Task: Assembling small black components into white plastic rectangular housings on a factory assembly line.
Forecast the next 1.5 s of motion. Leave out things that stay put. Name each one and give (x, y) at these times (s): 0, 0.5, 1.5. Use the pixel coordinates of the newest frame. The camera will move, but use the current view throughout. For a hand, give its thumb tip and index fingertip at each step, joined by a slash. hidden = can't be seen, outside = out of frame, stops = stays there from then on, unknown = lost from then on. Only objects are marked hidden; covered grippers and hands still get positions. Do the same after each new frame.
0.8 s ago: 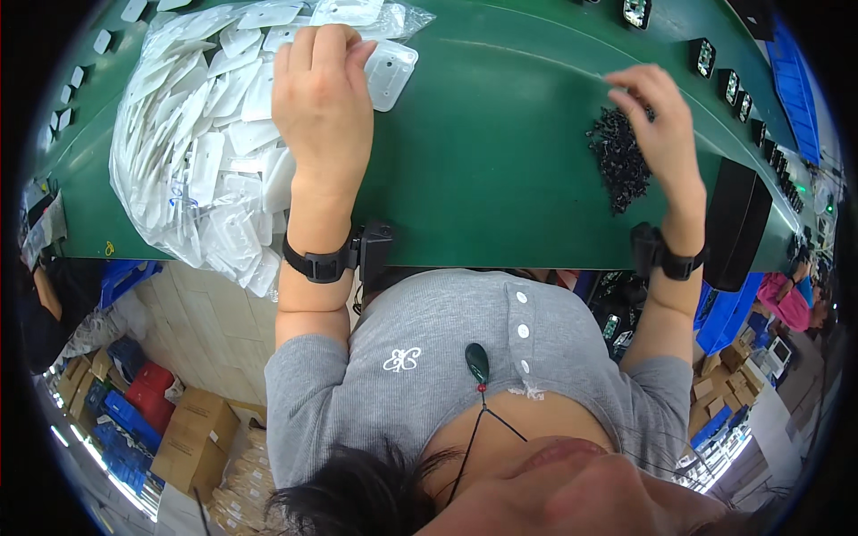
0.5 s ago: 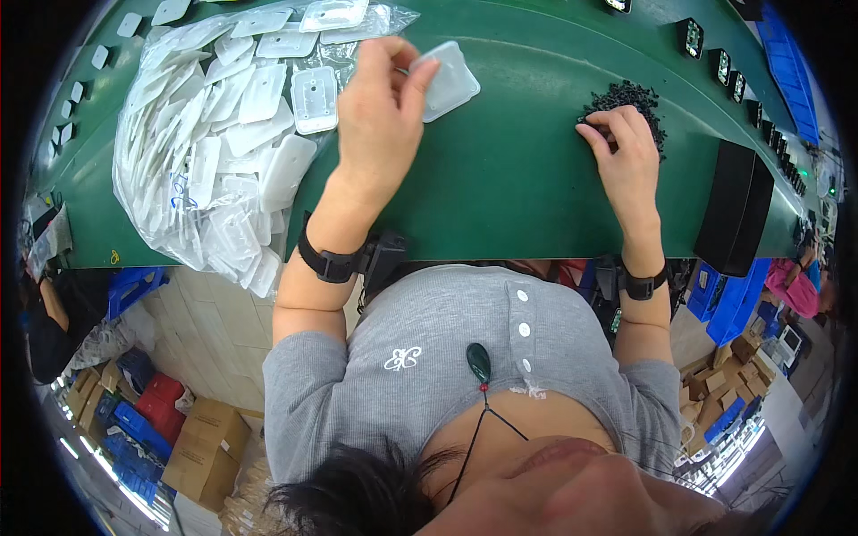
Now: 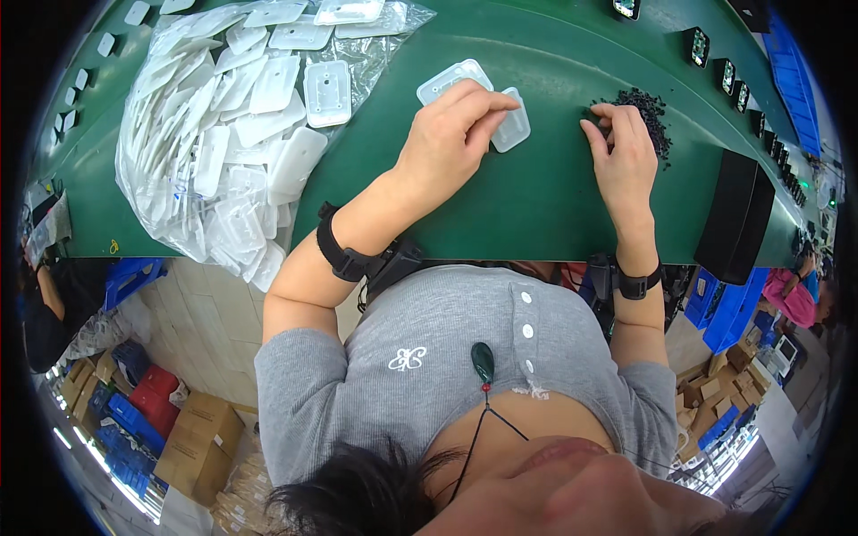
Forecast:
white plastic rectangular housing: (507, 119) (512, 116) (514, 97)
small black component: hidden (542, 116) (510, 102)
right hand: (590, 122)/(599, 120) (546, 121)/(553, 113) (522, 109)/(527, 108)

